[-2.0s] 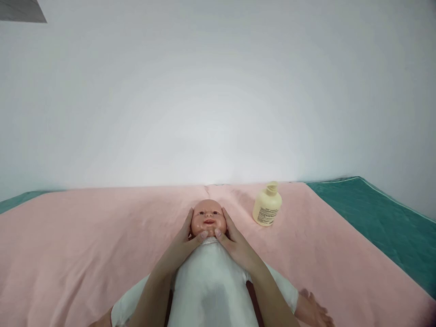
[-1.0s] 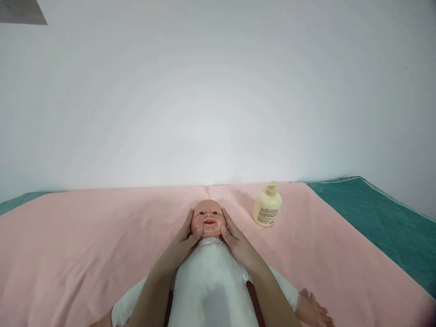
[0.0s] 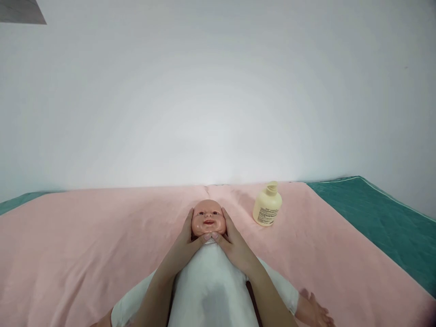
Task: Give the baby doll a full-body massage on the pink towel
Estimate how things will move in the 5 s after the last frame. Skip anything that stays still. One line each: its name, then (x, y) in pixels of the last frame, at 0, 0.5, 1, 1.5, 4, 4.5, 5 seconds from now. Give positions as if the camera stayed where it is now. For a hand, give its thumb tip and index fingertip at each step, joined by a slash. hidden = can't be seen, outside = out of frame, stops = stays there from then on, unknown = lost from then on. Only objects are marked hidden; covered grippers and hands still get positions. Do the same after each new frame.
baby doll in white outfit: (211, 291) (211, 291) (211, 293) (213, 294) outside outside (203, 322)
left hand: (208, 229)/(192, 208) (203, 222)/(192, 208) (194, 215)/(192, 209) unknown
right hand: (214, 229)/(224, 206) (221, 222)/(224, 206) (223, 221)/(224, 206) (221, 223)/(223, 207) (210, 283)/(209, 243) outside (213, 290)/(207, 258)

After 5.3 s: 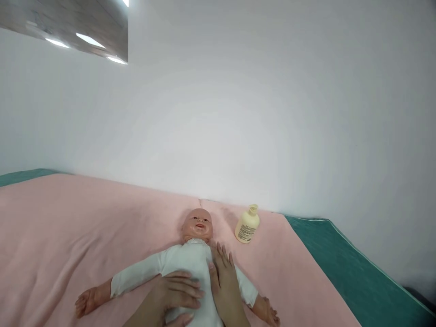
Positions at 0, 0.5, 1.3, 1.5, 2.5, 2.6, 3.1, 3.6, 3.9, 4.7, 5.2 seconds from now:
left hand: (191, 312)/(205, 306) (196, 302)/(208, 269) (172, 263)/(180, 248) (172, 264)/(180, 249) (197, 326)/(207, 317) (197, 321)/(209, 304) (185, 274)/(196, 254) (170, 261)/(179, 246) (168, 264)/(178, 247) outside/(203, 325) (193, 288)/(204, 264)
right hand: (210, 262)/(211, 243) (216, 258)/(216, 242) (178, 324)/(169, 323) (178, 309)/(168, 302) (208, 264)/(203, 249) (208, 264)/(204, 248) (208, 264)/(204, 248) (182, 324)/outside (183, 299)/(173, 284) (216, 261)/(217, 245) (216, 261)/(216, 246)

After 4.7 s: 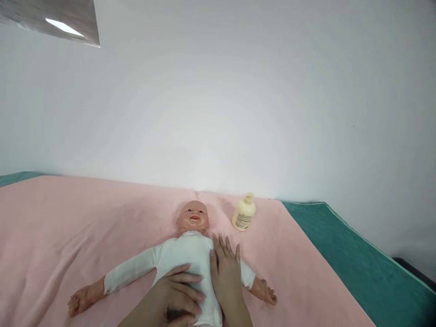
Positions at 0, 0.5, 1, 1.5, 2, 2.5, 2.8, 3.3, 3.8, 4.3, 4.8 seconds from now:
left hand: (194, 321)/(202, 312) (191, 278)/(201, 254) (176, 258)/(184, 239) (161, 260)/(173, 241) (165, 255)/(174, 240) (191, 296)/(200, 282) (193, 311)/(204, 279) (189, 306)/(188, 244) (155, 247)/(161, 233) (166, 261)/(173, 257) (193, 308)/(199, 298)
right hand: (214, 250)/(215, 235) (214, 250)/(214, 236) (192, 275)/(180, 270) (181, 284)/(174, 264) (200, 259)/(203, 239) (210, 254)/(209, 239) (210, 254)/(209, 238) (209, 253)/(208, 238) (174, 314)/(162, 304) (192, 270)/(190, 245) (202, 256)/(201, 239)

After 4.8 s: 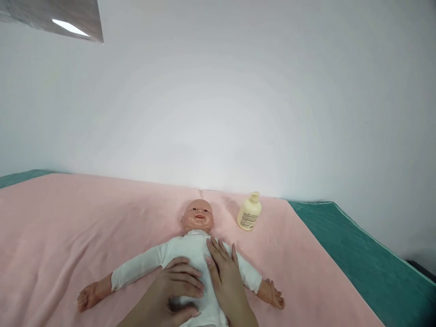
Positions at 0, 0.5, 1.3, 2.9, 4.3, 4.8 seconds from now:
baby doll in white outfit: (194, 280) (195, 281) (191, 280) (193, 268) (195, 248) (195, 252)
left hand: (198, 309)/(203, 299) (196, 291)/(206, 257) (170, 250)/(179, 239) (176, 241)/(178, 226) unknown
right hand: (207, 256)/(205, 239) (207, 256)/(205, 239) (224, 253)/(214, 244) (217, 245)/(222, 229) (238, 237)/(245, 228) (230, 246)/(240, 236)

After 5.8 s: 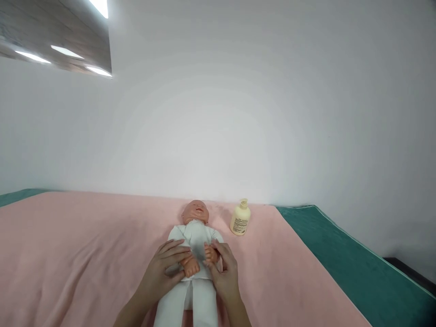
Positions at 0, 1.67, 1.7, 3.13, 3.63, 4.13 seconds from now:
left hand: (186, 268)/(190, 253) (127, 243)/(132, 243) (128, 242)/(133, 241) (134, 240)/(132, 234) unknown
right hand: (208, 257)/(211, 240) (249, 241)/(253, 238) (248, 240)/(254, 237) (251, 243)/(253, 237) (255, 244)/(253, 240) (206, 263)/(202, 251)

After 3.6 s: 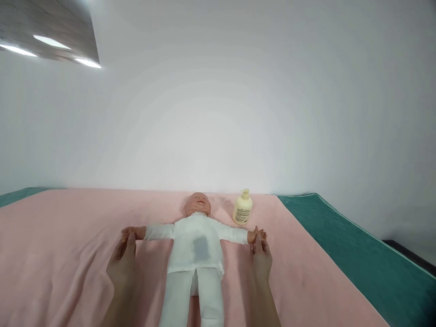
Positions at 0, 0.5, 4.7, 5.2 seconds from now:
baby doll in white outfit: (197, 249) (196, 248) (187, 236) (191, 242)
right hand: (258, 233)/(256, 229) (210, 253)/(206, 242) unknown

